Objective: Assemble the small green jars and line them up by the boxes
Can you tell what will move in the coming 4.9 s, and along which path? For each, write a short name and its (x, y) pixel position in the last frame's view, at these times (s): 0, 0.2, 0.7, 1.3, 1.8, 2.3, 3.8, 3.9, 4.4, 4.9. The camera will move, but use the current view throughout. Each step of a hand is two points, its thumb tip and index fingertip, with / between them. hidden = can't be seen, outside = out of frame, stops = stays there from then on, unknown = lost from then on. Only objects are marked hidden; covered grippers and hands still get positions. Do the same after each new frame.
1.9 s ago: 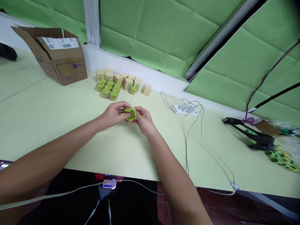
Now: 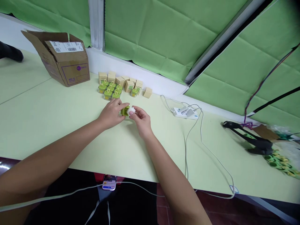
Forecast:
green jar lid: (125, 111) (125, 112) (125, 113) (123, 115) (123, 115) (123, 116) (124, 116) (124, 116) (119, 108) (117, 108)
white jar insert: (131, 111) (130, 111) (129, 113) (127, 115) (127, 114) (127, 115) (128, 114) (127, 115) (123, 107) (120, 107)
left hand: (123, 114)/(129, 105) (125, 114)/(129, 106) (129, 116)/(128, 111) (128, 119)/(125, 113) (128, 118)/(126, 113) (128, 119)/(126, 113) (128, 119)/(127, 113) (128, 119)/(127, 115) (127, 112)/(124, 104) (126, 112)/(122, 107)
right hand: (130, 112)/(132, 107) (129, 112)/(131, 108) (128, 114)/(131, 110) (125, 117)/(127, 112) (125, 117)/(127, 113) (125, 117)/(126, 117) (124, 118)/(130, 111) (124, 118)/(129, 111) (135, 110)/(135, 106) (122, 117)/(129, 104)

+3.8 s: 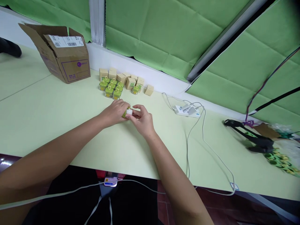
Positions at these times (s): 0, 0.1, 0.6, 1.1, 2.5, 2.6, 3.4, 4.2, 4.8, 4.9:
green jar lid: (125, 113) (125, 114) (120, 105) (118, 105) (125, 112) (125, 113) (130, 110) (129, 110) (131, 112) (132, 112)
white jar insert: (129, 112) (129, 113) (125, 105) (121, 104) (129, 114) (129, 114) hidden hidden hidden hidden
left hand: (130, 116)/(129, 111) (130, 117)/(128, 112) (128, 110)/(126, 102) (127, 109)/(123, 104) (128, 120)/(129, 111) (128, 120)/(129, 110) (129, 108)/(130, 106) (131, 104)/(131, 106) (132, 108)/(134, 109) (133, 108)/(134, 108)
right hand: (125, 115)/(132, 108) (126, 116)/(131, 108) (136, 108)/(137, 104) (124, 115)/(130, 102) (127, 119)/(127, 110) (127, 119)/(127, 110) (127, 117)/(130, 110) (125, 117)/(131, 111) stops

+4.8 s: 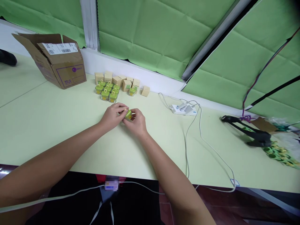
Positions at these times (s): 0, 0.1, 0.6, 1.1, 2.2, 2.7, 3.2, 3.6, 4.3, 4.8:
green jar lid: (128, 114) (129, 114) (131, 110) (127, 115) (91, 92) (94, 92) stops
clear jar base: (131, 117) (131, 117) (131, 114) (127, 118) (92, 97) (95, 96) stops
green jar lid: (132, 91) (132, 91) (132, 91) (132, 91) (132, 91) (132, 91) (132, 91) (131, 91) (125, 114) (135, 111)
clear jar base: (131, 94) (131, 94) (131, 94) (131, 94) (131, 94) (131, 94) (131, 94) (130, 94) (123, 116) (123, 111)
left hand: (128, 110)/(130, 111) (129, 110)/(130, 110) (115, 109)/(119, 108) (128, 134)/(126, 137) unknown
right hand: (123, 118)/(129, 113) (123, 117)/(129, 113) (128, 112)/(133, 110) (128, 122)/(130, 111) (96, 97)/(94, 91) (98, 96)/(98, 92) (107, 84)/(110, 82) (134, 90)/(133, 90) (129, 110)/(130, 113) (137, 108)/(139, 111)

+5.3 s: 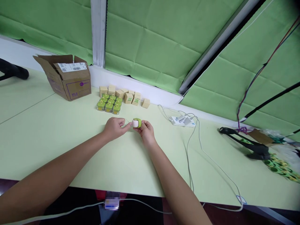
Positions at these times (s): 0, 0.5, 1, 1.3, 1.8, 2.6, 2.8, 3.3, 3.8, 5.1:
green jar lid: (139, 123) (139, 124) (135, 124) (134, 123) (127, 126) hidden hidden hidden (136, 127) (133, 133)
white jar insert: (135, 124) (136, 124) (131, 124) (130, 123) (130, 125) (129, 126) (129, 126) (131, 126) (126, 123) (126, 131)
left hand: (130, 124)/(119, 127) (129, 125)/(125, 128) (133, 126)/(131, 122) (134, 127)/(132, 121) (132, 129)/(133, 123) (131, 129)/(134, 125) (131, 129)/(134, 123) (136, 131)/(136, 121) (129, 127)/(130, 123) (130, 132)/(129, 135)
right hand: (140, 121)/(141, 123) (141, 121)/(141, 123) (136, 124)/(139, 123) (134, 125)/(136, 122) (132, 123)/(130, 124) (130, 124)/(128, 128) (130, 123)/(128, 126) (133, 122)/(132, 123) (136, 120)/(133, 124) (131, 123)/(128, 129)

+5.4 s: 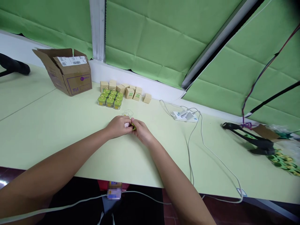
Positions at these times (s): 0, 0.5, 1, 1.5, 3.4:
right hand: (131, 117)/(129, 124) (131, 117)/(130, 119) (130, 117)/(128, 122) (132, 117)/(130, 119) (115, 179)/(114, 174)

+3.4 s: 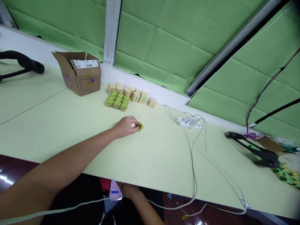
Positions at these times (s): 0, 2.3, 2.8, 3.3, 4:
green jar lid: (141, 126) (141, 127) (141, 127) (139, 122) (148, 120)

